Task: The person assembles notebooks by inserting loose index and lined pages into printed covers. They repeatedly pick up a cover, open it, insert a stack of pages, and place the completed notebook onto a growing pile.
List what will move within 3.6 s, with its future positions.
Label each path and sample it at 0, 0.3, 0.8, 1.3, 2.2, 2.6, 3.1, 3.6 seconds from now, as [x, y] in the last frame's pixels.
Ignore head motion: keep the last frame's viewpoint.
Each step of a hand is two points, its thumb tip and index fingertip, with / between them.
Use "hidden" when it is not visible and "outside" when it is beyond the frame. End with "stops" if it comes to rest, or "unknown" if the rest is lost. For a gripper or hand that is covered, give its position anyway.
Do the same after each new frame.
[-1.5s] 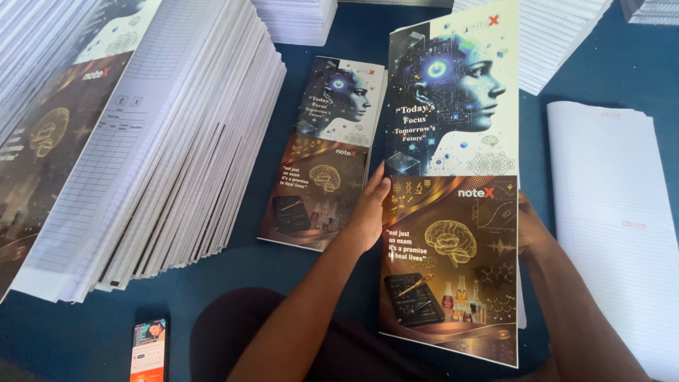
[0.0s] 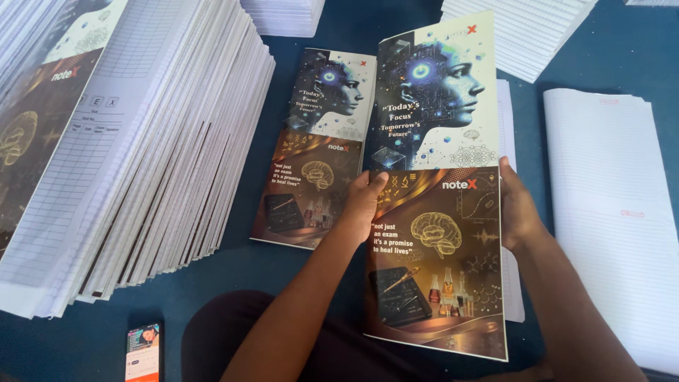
notebook with printed noteX cover: [437, 183] [436, 186] [453, 174] [446, 158] [202, 48] [62, 61] [70, 103] [89, 111]
left hand: [385, 174]/[389, 178] [387, 173]/[390, 178] [403, 188]/[403, 172] [391, 171]/[390, 148] [126, 44]/[133, 49] outside/[8, 69] [14, 119]/[20, 108] [30, 134]/[25, 115]
right hand: [504, 161]/[466, 170] [467, 186]/[466, 180] [487, 173]/[490, 155] [493, 151]/[489, 142] [279, 23]/[278, 43] [138, 55]/[154, 57] [116, 112]/[133, 106] [144, 131]/[179, 131]

